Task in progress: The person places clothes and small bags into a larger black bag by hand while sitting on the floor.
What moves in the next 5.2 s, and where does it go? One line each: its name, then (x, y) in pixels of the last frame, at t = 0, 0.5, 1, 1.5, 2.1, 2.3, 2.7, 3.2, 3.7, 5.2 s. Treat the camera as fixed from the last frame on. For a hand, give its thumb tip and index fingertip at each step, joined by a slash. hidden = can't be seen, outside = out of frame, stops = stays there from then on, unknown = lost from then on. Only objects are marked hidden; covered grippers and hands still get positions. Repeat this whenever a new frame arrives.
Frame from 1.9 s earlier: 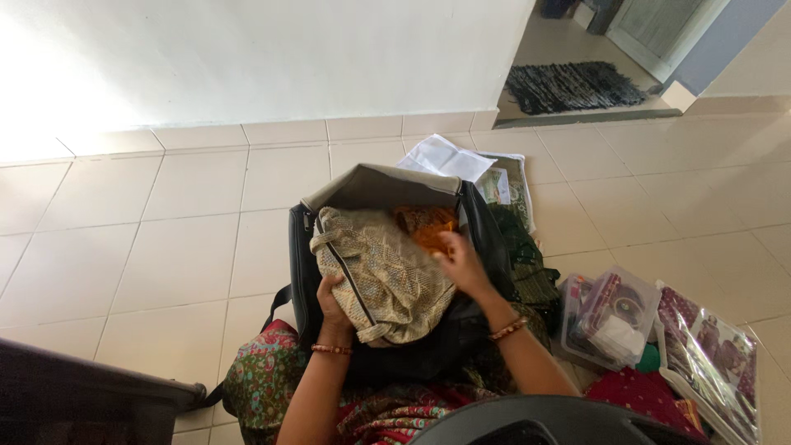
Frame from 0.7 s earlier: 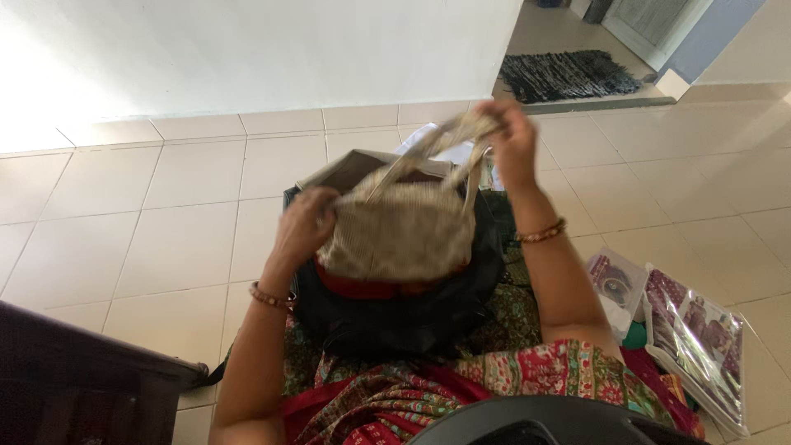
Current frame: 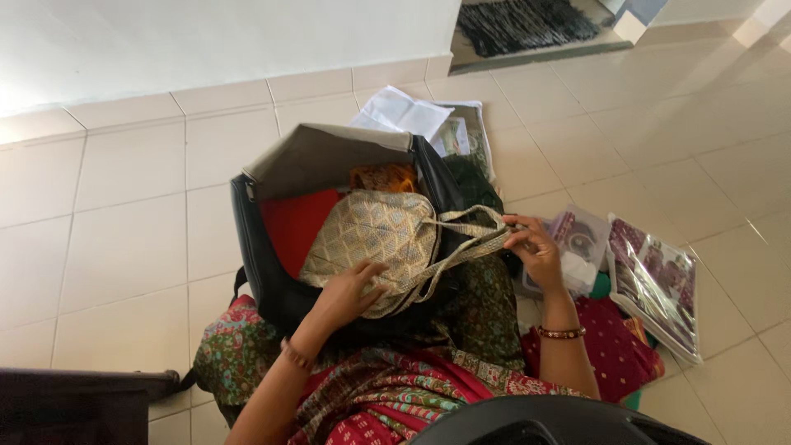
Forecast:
beige patterned zippered handbag: (374, 247) (375, 241) (374, 222) (374, 221) (365, 244) (361, 242) (360, 251) (371, 262) (373, 251) (419, 249)
left hand: (386, 289)/(385, 267) (367, 235)/(374, 237) (320, 199)/(331, 198) (360, 274)/(350, 253) (352, 309)/(343, 304) (379, 292)/(371, 284) (401, 268)/(397, 269) (365, 261)/(365, 246) (341, 237)/(349, 218) (377, 276)/(369, 256)
right hand: (508, 242)/(508, 245) (446, 279)/(443, 283) (358, 270)/(348, 262) (362, 255)/(370, 252) (409, 193)/(421, 196) (406, 208)/(416, 211) (413, 223)/(423, 226) (411, 214)/(416, 208) (395, 278)/(389, 264) (388, 266)/(389, 234)

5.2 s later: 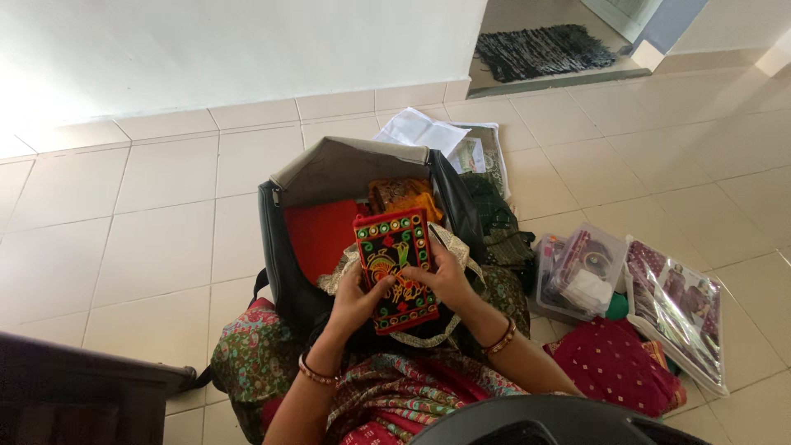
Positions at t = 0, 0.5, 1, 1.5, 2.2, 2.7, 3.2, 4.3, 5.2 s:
red and black embroidered wallet: (397, 271) (391, 268) (403, 264) (409, 277) (388, 278) (386, 284) (459, 229) (400, 269) (389, 261)
left hand: (393, 278)/(386, 259) (391, 291)/(379, 262) (396, 304)/(388, 278) (403, 286)/(398, 269) (375, 261)/(375, 249) (371, 264)/(368, 254) (387, 269)/(377, 239) (385, 260)/(380, 241) (362, 276)/(354, 232)
right hand: (404, 268)/(405, 238) (397, 279)/(401, 248) (411, 256)/(409, 242) (423, 248)/(419, 242) (396, 289)/(393, 275) (398, 288)/(390, 276) (470, 240)/(469, 219) (400, 252)/(399, 240) (381, 292)/(384, 254)

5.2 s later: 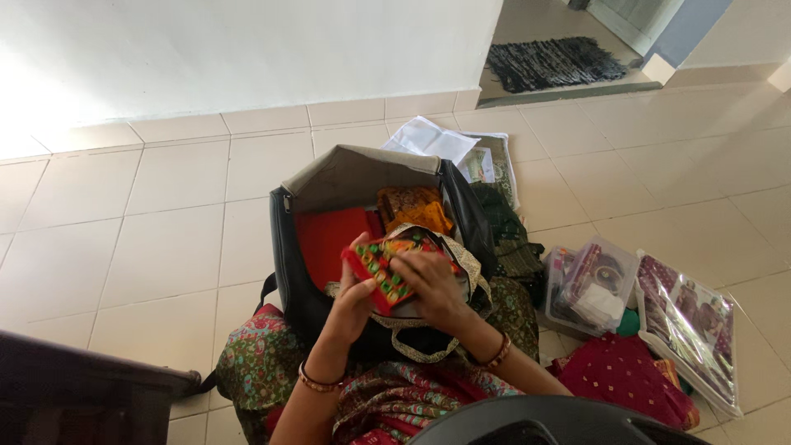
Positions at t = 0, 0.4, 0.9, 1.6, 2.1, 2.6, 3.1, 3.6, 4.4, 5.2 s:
red and black embroidered wallet: (398, 268) (378, 290) (376, 290) (381, 284) (392, 265) (377, 258) (378, 258) (392, 279) (387, 275) (382, 288)
left hand: (372, 283)/(364, 239) (337, 297)/(349, 260) (371, 323)/(351, 275) (378, 302)/(374, 294) (312, 303)/(349, 275) (359, 290)/(358, 274) (355, 284)/(362, 278) (364, 286)/(372, 269) (353, 286)/(361, 275) (387, 340)/(391, 334)
right hand: (390, 299)/(393, 261) (406, 317)/(395, 288) (404, 302)/(391, 283) (406, 269)/(404, 261) (450, 244)/(432, 249) (429, 265)/(450, 234) (410, 289)/(396, 284) (423, 315)/(420, 311) (409, 291)/(412, 265) (398, 269)/(396, 267)

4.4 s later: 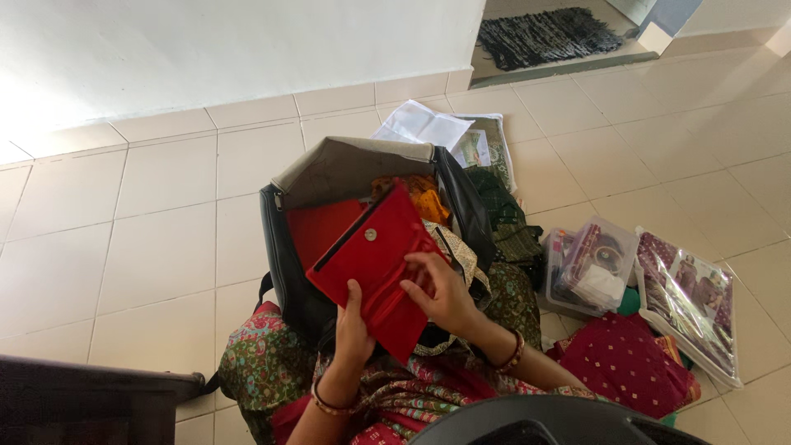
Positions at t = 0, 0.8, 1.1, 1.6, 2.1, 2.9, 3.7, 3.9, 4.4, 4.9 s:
red and black embroidered wallet: (383, 269) (379, 282) (360, 291) (358, 287) (361, 282) (382, 304) (382, 307) (380, 304) (383, 302) (405, 302)
left hand: (348, 283)/(357, 270) (387, 333)/(391, 328) (397, 330)/(401, 346) (385, 331)/(395, 323) (353, 314)/(358, 300) (355, 320)/(370, 309) (349, 314)/(349, 301) (347, 308)/(340, 294) (347, 306)/(341, 293) (303, 378)/(361, 330)
right hand: (405, 285)/(407, 259) (394, 264)/(391, 261) (365, 297)/(339, 277) (362, 339)/(343, 314) (382, 310)/(369, 299) (395, 250)/(397, 242) (380, 275)/(389, 229) (379, 278)/(382, 231) (375, 281)/(374, 236) (394, 254)/(369, 252)

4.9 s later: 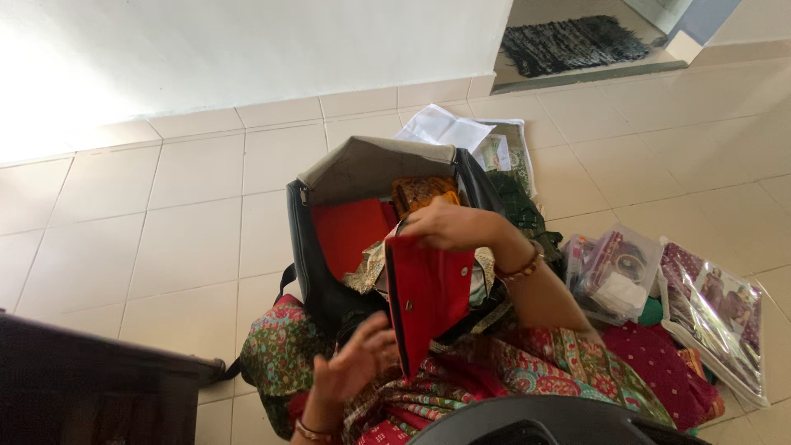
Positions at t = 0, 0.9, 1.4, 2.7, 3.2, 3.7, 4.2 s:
beige patterned zippered handbag: (373, 267) (373, 267) (373, 267) (373, 267) (373, 267) (373, 267) (427, 268)
red and black embroidered wallet: (425, 294) (342, 308) (328, 293) (431, 227) (409, 247) (483, 216) (443, 231)
left hand: (325, 359)/(382, 318) (276, 334)/(294, 311) (301, 312)/(324, 282) (391, 288)/(360, 244) (381, 271)/(376, 254) (385, 238)/(378, 211) (371, 247)/(384, 210)
right hand: (417, 247)/(392, 243) (377, 266)/(377, 243) (361, 319)/(354, 294) (450, 238)/(447, 211) (446, 255)/(463, 211) (478, 238)/(486, 219) (439, 244)/(443, 227)

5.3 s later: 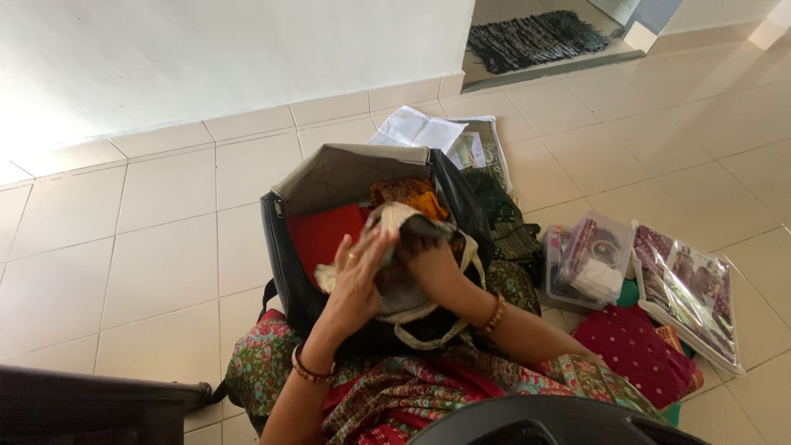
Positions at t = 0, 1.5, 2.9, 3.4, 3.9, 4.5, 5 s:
beige patterned zippered handbag: (398, 266) (371, 263) (358, 251) (366, 249) (394, 241) (406, 246) (404, 243)
left hand: (364, 280)/(388, 235) (330, 291)/(346, 243) (333, 302)/(322, 256) (339, 283)/(335, 269) (336, 289)/(332, 258) (439, 248)/(440, 243) (417, 252)/(416, 246)
right hand: (410, 264)/(403, 242) (360, 272)/(344, 261) (378, 254)/(373, 248) (381, 251)/(377, 246) (425, 235)/(417, 226) (441, 259)/(444, 251) (428, 255)/(419, 240)

